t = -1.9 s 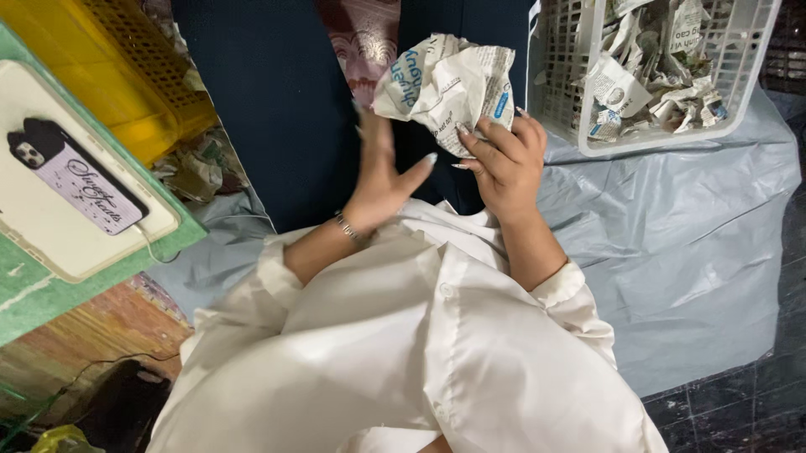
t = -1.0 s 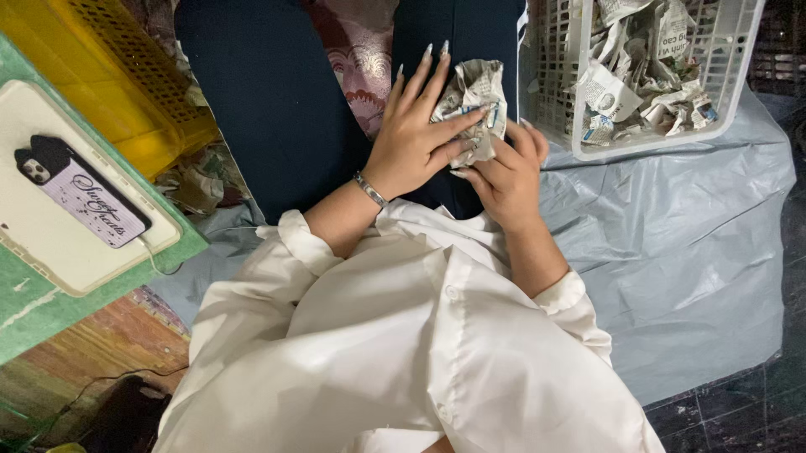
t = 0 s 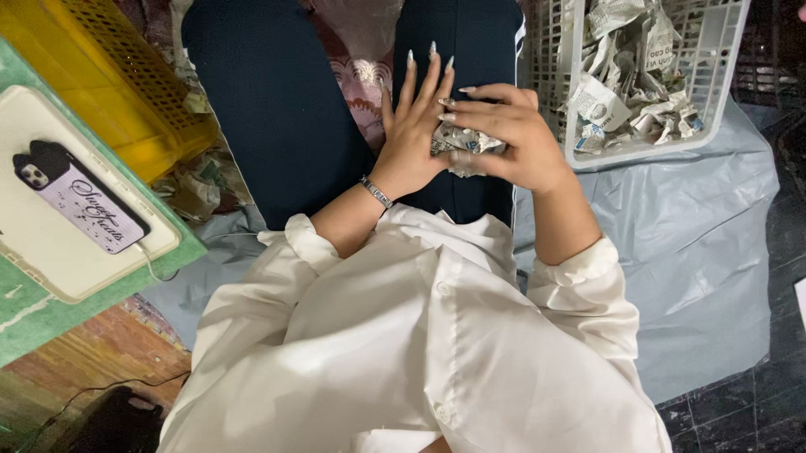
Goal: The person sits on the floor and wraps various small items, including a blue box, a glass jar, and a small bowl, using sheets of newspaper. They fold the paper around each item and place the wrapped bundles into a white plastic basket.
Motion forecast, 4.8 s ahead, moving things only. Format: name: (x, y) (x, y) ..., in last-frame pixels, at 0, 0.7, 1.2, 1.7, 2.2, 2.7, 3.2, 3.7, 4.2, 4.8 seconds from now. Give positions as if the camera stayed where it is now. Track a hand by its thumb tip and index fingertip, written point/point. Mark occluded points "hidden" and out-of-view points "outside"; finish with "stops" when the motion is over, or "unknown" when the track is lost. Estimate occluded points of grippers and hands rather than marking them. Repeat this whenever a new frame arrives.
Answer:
small bowl wrapped in newspaper: (467, 138) (470, 142) (467, 141) (467, 120) (421, 39) outside outside outside outside outside
left hand: (472, 158)/(451, 70) (467, 190)/(488, 146) (474, 181)/(473, 153) (463, 113)/(448, 68) (411, 23)/(419, 5) outside outside outside outside outside
right hand: (473, 155)/(459, 123) (485, 117)/(487, 103) (491, 148)/(478, 111) (484, 126)/(485, 109) (463, 45)/(453, 51) outside outside outside outside unknown

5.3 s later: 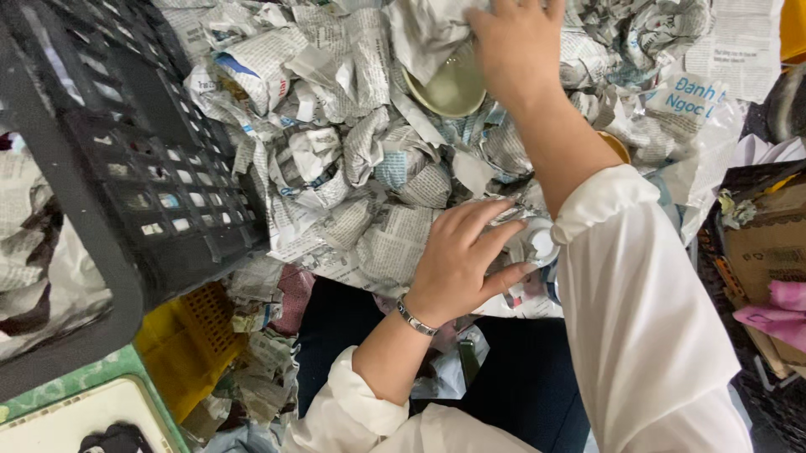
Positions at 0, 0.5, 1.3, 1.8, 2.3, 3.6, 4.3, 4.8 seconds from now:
flat newspaper sheet: (739, 53) (739, 53) (739, 53) hidden hidden hidden (775, 50) hidden
crumpled newspaper piece: (431, 31) (511, 23) (663, 7) stops
left hand: (530, 268)/(521, 221) (522, 255)/(517, 216) (540, 277)/(530, 221) (536, 276)/(532, 220) (535, 279)/(526, 220) (516, 294)/(518, 204) (539, 225)/(525, 171) (508, 209)/(501, 176)

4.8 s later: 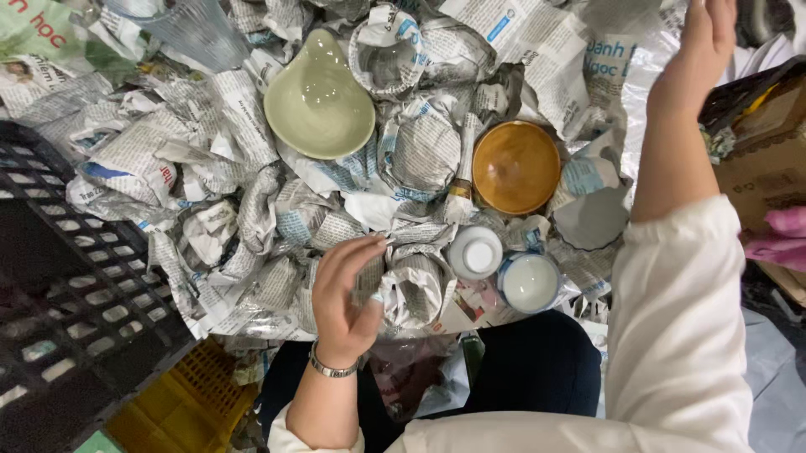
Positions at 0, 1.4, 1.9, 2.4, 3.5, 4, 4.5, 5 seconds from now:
flat newspaper sheet: hidden (335, 324) (396, 431) outside (444, 399) (472, 423) (467, 430) (482, 406)
tall clear ribbed glass: (189, 28) (159, 103) (569, 229) outside outside outside outside outside
left hand: (380, 289)/(380, 242) (283, 293)/(293, 271) (366, 361)/(368, 314) (484, 422)/(498, 401) outside outside/(486, 417) (473, 430)/(475, 408) (482, 395)/(485, 370)
right hand: (696, 9)/outside (225, 40)/(253, 32) (629, 188)/(665, 182) outside outside/(519, 443) outside outside outside

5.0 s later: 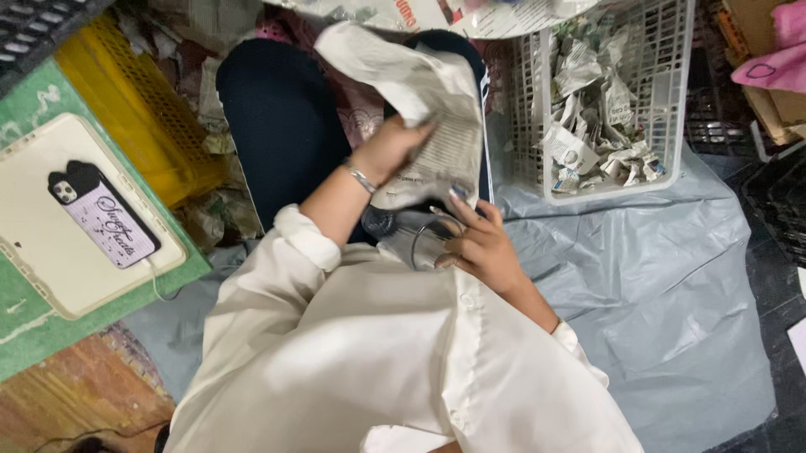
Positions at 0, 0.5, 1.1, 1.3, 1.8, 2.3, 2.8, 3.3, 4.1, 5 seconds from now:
flat newspaper sheet: (428, 113) (480, 122) (431, 131) (418, 129) (405, 108) (422, 116) (498, 126) (496, 112) (448, 154) (470, 125)
tall clear ribbed glass: (416, 237) (432, 238) (507, 210) (534, 221) (517, 208) (531, 204) (398, 196) (451, 171) (439, 200) (458, 170)
left hand: (434, 123)/(445, 112) (465, 130)/(463, 127) (417, 132)/(449, 111) (410, 132)/(418, 125) (401, 134)/(427, 100) (429, 114)/(430, 109) (470, 153)/(479, 129) (475, 170)/(445, 109) (401, 211)/(412, 162) (430, 196)/(440, 135)
right hand: (439, 264)/(446, 246) (465, 260)/(478, 243) (556, 220)/(555, 180) (585, 205)/(569, 170) (563, 218)/(564, 168) (569, 215)/(565, 184) (471, 204)/(468, 175) (497, 206)/(505, 175) (465, 232)/(478, 214) (495, 195)/(495, 184)

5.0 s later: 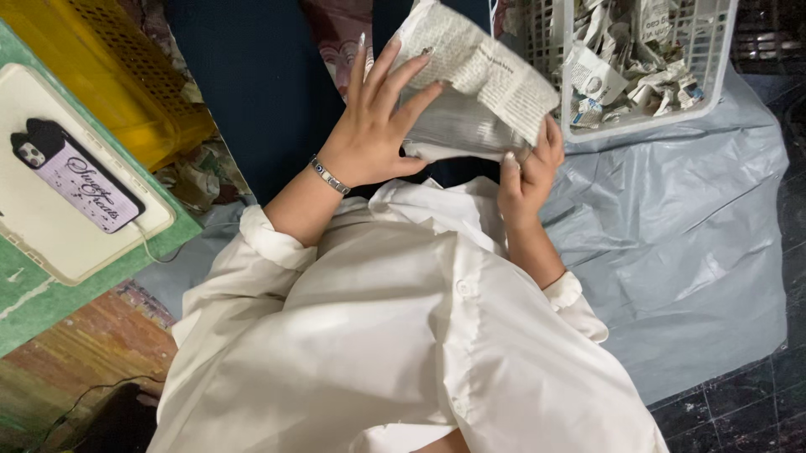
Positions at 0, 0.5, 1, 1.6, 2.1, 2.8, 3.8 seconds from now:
flat newspaper sheet: (479, 73) (481, 103) (470, 119) (468, 124) (482, 113) (492, 115) (461, 115)
tall clear ribbed glass: (463, 128) (474, 127) (467, 136) (462, 140) (479, 126) (485, 121) (460, 124)
left hand: (431, 160)/(442, 88) (426, 160)/(409, 131) (379, 134)/(392, 126) (369, 137)/(370, 148) (437, 191)/(444, 161) (472, 85)/(483, 54) (404, 76)/(374, 84)
right hand: (506, 156)/(506, 143) (513, 151)/(516, 169) (505, 172)/(512, 160) (498, 179)/(500, 171) (537, 152)/(533, 177) (541, 136)/(534, 140) (549, 136)/(537, 158)

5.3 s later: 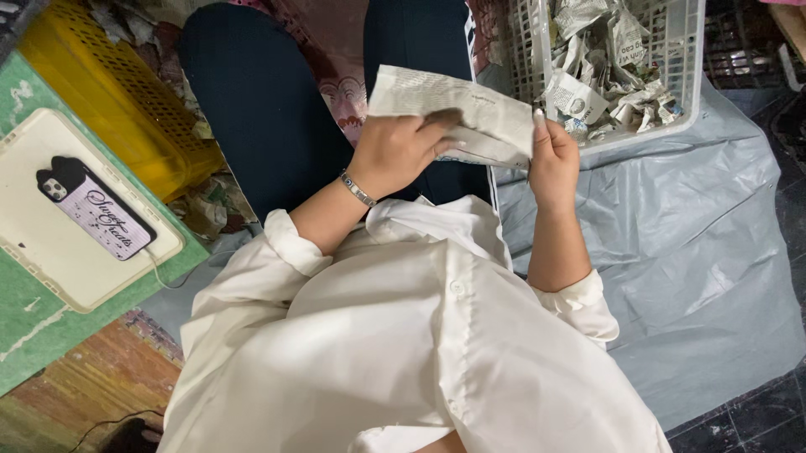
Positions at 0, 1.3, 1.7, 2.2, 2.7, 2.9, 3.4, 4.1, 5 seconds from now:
flat newspaper sheet: (456, 116) (461, 110) (461, 120) (457, 109) (453, 104) (459, 117) (474, 153) (465, 194) (451, 196)
tall clear ribbed glass: (456, 132) (462, 137) (461, 133) (458, 115) (453, 104) (459, 117) (474, 153) (465, 194) (451, 196)
left hand: (449, 151)/(449, 127) (467, 187)/(467, 122) (457, 177)/(463, 109) (455, 144)/(453, 95) (431, 140)/(446, 63) (420, 143)/(442, 74) (457, 136)/(466, 110) (429, 255)/(460, 205) (427, 250)/(448, 192)
right hand: (540, 124)/(524, 127) (512, 99)/(502, 109) (530, 84)/(517, 103) (463, 186)/(472, 124) (461, 135)/(456, 69) (464, 133)/(471, 80) (493, 115)/(471, 110) (478, 269)/(483, 120) (475, 230)/(500, 203)

